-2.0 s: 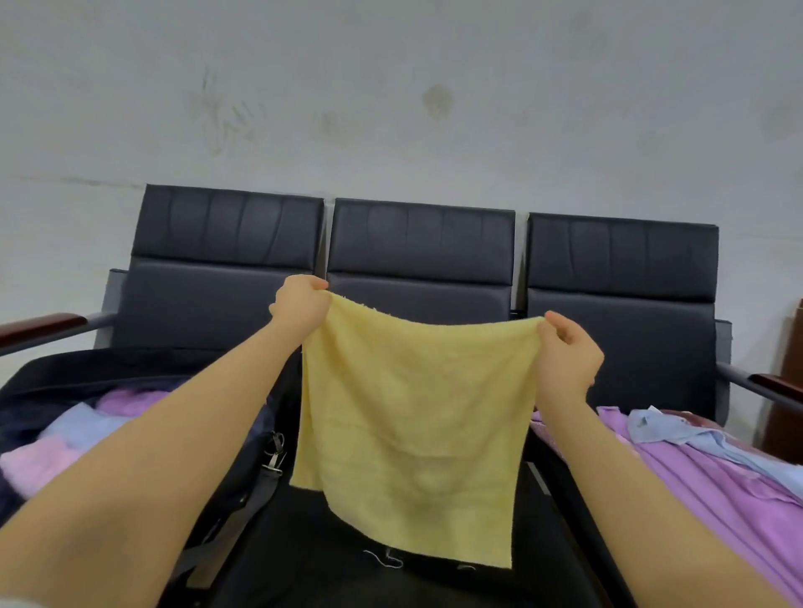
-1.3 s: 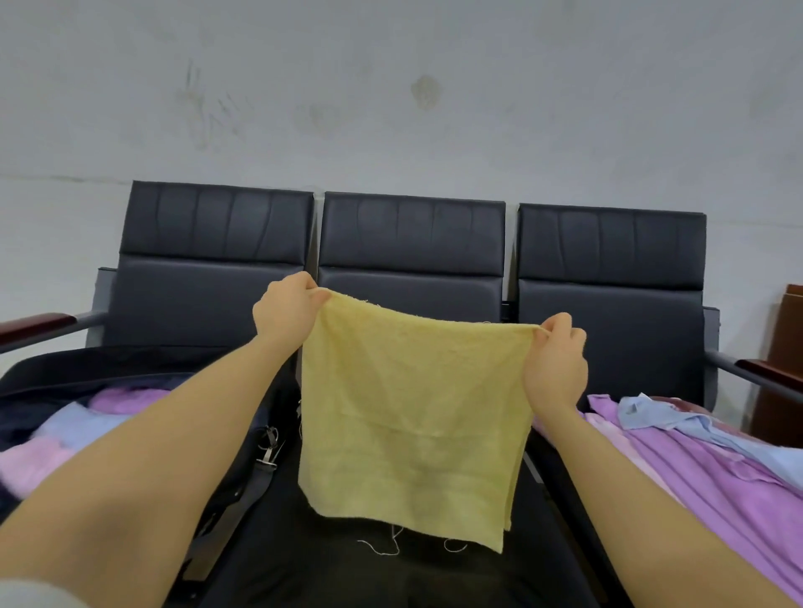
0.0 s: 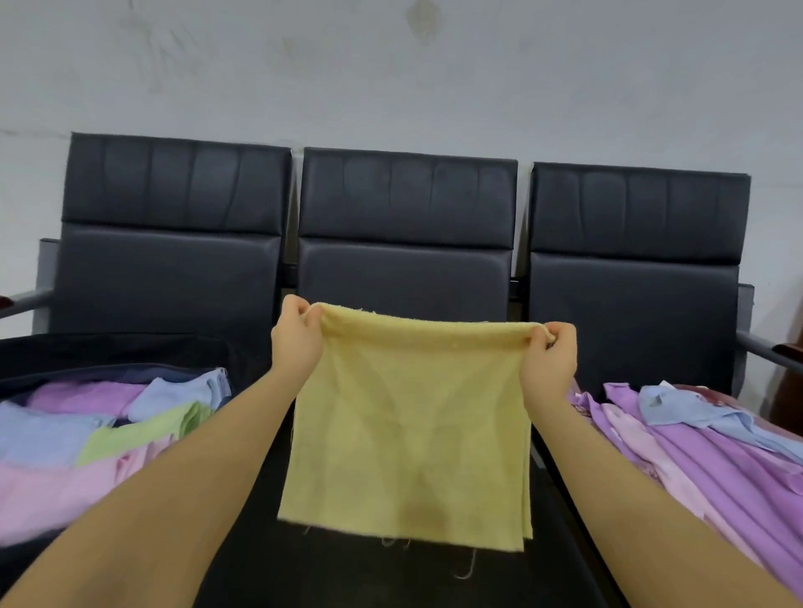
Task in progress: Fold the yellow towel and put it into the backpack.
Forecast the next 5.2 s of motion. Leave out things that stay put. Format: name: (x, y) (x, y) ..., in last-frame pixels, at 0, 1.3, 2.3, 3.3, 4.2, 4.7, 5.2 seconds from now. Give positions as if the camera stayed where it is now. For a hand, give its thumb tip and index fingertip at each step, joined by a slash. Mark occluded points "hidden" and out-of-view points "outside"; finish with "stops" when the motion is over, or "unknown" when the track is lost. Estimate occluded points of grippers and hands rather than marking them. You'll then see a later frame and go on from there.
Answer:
yellow towel: (414, 429) (410, 498) (402, 521) (424, 528) (392, 507) (394, 507) (401, 484)
left hand: (312, 307)/(311, 318) (323, 437)/(307, 424) (316, 495)/(334, 459) (409, 495)/(410, 473) (370, 574)/(375, 551) (356, 524)/(356, 515) (357, 447)/(344, 440)
right hand: (543, 335)/(538, 330) (502, 440)/(504, 433) (424, 527)/(414, 493) (454, 490)/(443, 469) (402, 557)/(406, 550) (417, 531)/(418, 529) (443, 472)/(448, 471)

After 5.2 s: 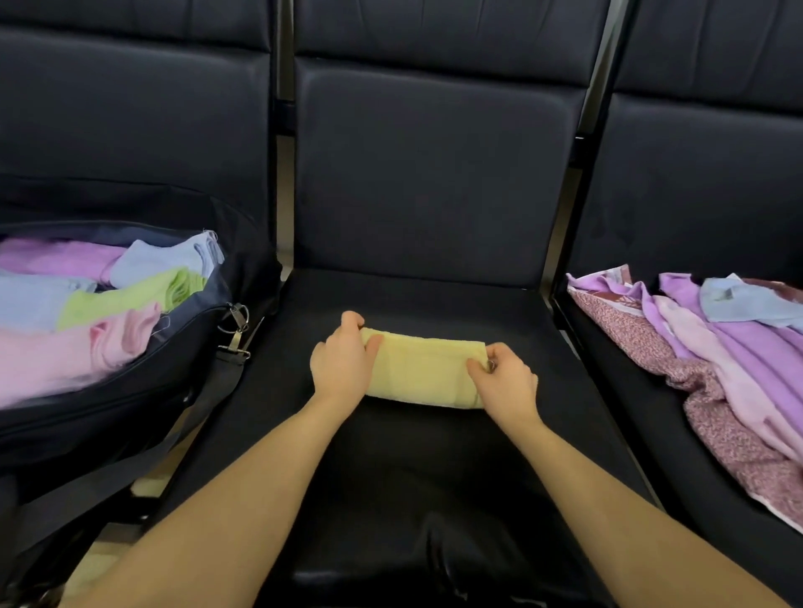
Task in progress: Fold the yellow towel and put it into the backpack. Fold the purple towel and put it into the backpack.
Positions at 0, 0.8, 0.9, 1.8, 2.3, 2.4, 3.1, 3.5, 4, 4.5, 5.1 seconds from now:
yellow towel: (424, 370) (398, 355) (375, 337) (160, 241) (152, 217) (161, 245) (173, 252) (131, 238) (143, 252) stops
purple towel: (750, 351) (750, 351) (750, 351) (750, 351) (750, 351) (750, 351) (750, 351) (750, 351) (750, 351) (750, 351) outside
left hand: (374, 329)/(359, 320) (360, 349)/(333, 337) (330, 337)/(299, 324) (120, 218)/(92, 217) (111, 200)/(89, 210) (128, 232)/(104, 243) (154, 253)/(155, 235) (138, 246)/(139, 221) (480, 314)/(485, 281) outside/(791, 411) outside
right hand: (472, 359)/(478, 359) (437, 343)/(454, 343) (415, 327)/(426, 335) (188, 226)/(216, 226) (184, 204)/(205, 208) (196, 242)/(215, 239) (179, 248)/(190, 225) (182, 249)/(189, 222) (533, 333)/(531, 304) outside outside

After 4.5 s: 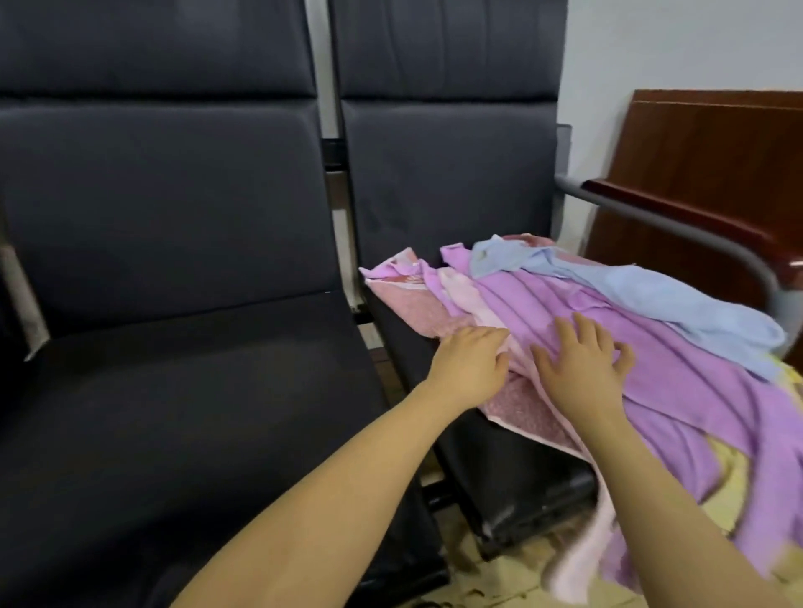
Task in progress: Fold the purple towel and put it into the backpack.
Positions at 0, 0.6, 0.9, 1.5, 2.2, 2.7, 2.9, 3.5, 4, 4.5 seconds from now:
purple towel: (615, 357) (661, 364) (651, 368) (654, 397) (257, 407) (64, 481) (166, 490) (193, 463) (149, 449) (170, 440)
left hand: (503, 353)/(504, 338) (547, 319)/(560, 309) (501, 338)/(498, 348) (480, 306)/(495, 304) (143, 323)/(159, 329) outside (62, 416)/(73, 395) (152, 469)/(176, 433) (124, 485)/(127, 461) (148, 450)/(151, 459)
right hand: (540, 353)/(560, 330) (575, 323)/(568, 331) (534, 352)/(540, 343) (503, 307)/(493, 311) (236, 318)/(234, 328) (36, 328)/(32, 326) (126, 411)/(124, 411) (179, 463)/(183, 428) (180, 421)/(180, 429) (187, 422)/(199, 415)

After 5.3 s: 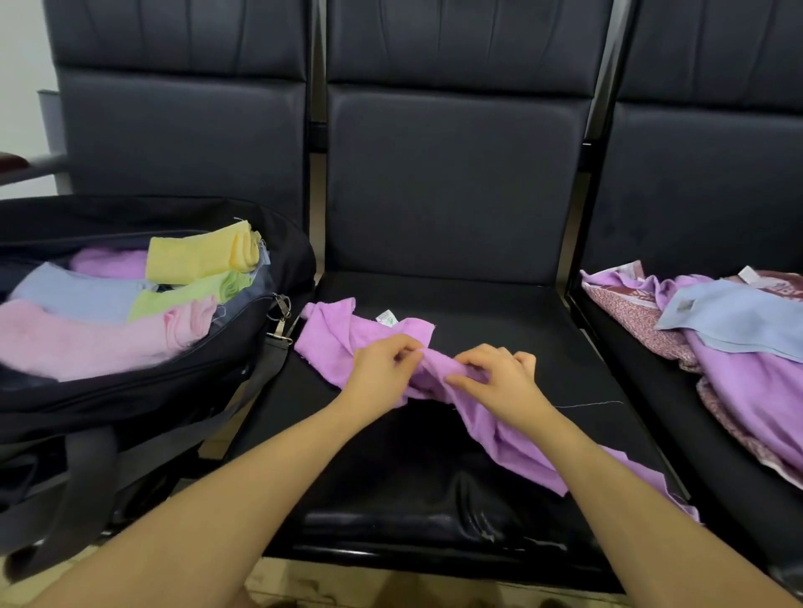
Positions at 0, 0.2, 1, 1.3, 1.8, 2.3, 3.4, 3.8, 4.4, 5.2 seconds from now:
purple towel: (445, 382) (426, 385) (408, 393) (427, 379) (410, 390) (418, 395) (461, 396) (457, 378) (403, 379) (436, 382)
left hand: (414, 349)/(421, 354) (377, 342)/(384, 353) (338, 392)/(325, 378) (336, 369)/(334, 338) (353, 352)/(355, 354) (388, 396)/(373, 400) (434, 313)/(448, 298) (444, 288)/(451, 280) (373, 288)/(383, 280) (437, 286)/(431, 299)
right hand: (449, 370)/(450, 374) (427, 367)/(427, 374) (458, 365)/(458, 369) (486, 313)/(483, 318) (413, 426)/(440, 432) (449, 400)/(463, 382) (489, 295)/(486, 302) (490, 300)/(489, 292) (419, 344)/(423, 353) (491, 278)/(500, 320)

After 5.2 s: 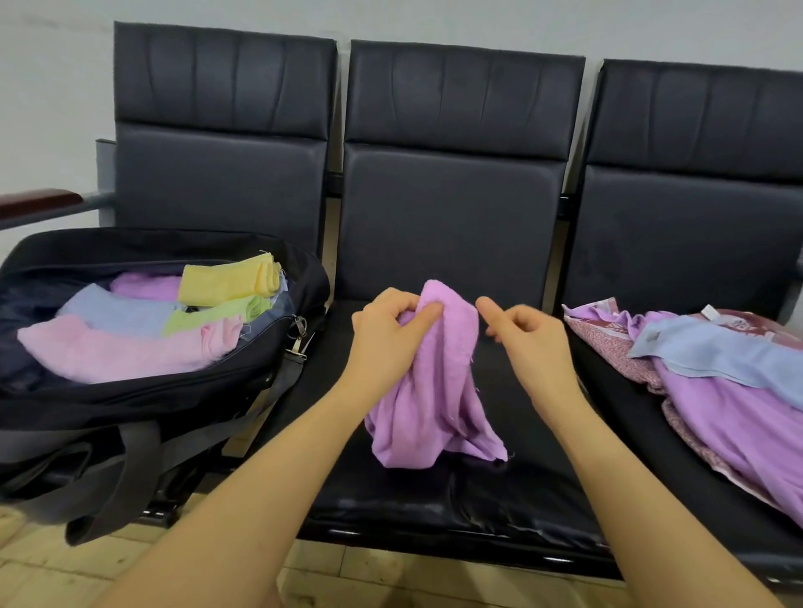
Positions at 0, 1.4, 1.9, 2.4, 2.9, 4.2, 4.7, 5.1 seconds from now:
purple towel: (433, 382) (483, 290) (467, 319) (479, 307) (483, 316) (475, 296) (461, 414) (453, 409)
left hand: (435, 305)/(430, 316) (331, 145)/(334, 115) (334, 166)/(331, 128) (324, 150)/(333, 156) (321, 145)/(324, 152) (335, 247)/(340, 255) (354, 336)/(349, 346) (348, 344)/(339, 353)
right hand: (477, 299)/(484, 333) (695, 150)/(669, 137) (648, 196)/(650, 157) (666, 178)/(650, 181) (711, 167)/(691, 177) (630, 259)/(619, 275) (585, 365)/(578, 379) (558, 349)/(554, 359)

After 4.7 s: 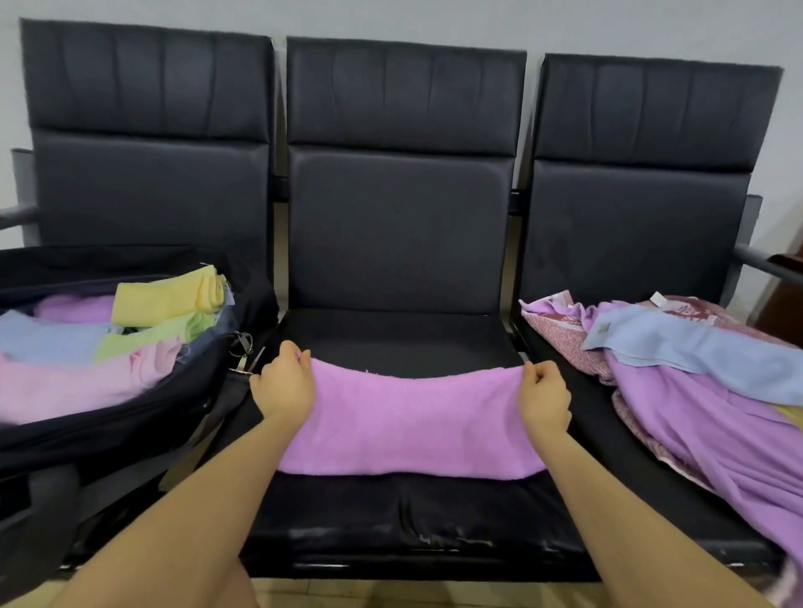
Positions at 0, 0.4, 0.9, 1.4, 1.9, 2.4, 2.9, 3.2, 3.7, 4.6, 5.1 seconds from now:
purple towel: (414, 424) (408, 418) (400, 420) (396, 410) (375, 415) (429, 420) (416, 419) (404, 405) (401, 401) (402, 399) (410, 382)
left hand: (300, 350)/(296, 361) (298, 357)/(290, 367) (361, 399)/(347, 386) (315, 393)/(323, 365) (310, 374)/(319, 348) (415, 360)/(412, 337) (398, 415)/(397, 391) (384, 402)/(381, 374) (382, 447)/(375, 442) (361, 413)/(369, 416) (371, 358)/(360, 350)
right hand: (534, 364)/(528, 379) (510, 348)/(507, 358) (420, 403)/(416, 379) (419, 399)/(413, 380) (375, 419)/(374, 393) (468, 397)/(459, 388) (424, 399)/(418, 380) (426, 417)/(426, 384) (412, 448)/(420, 433) (422, 444)/(432, 434) (442, 364)/(450, 354)

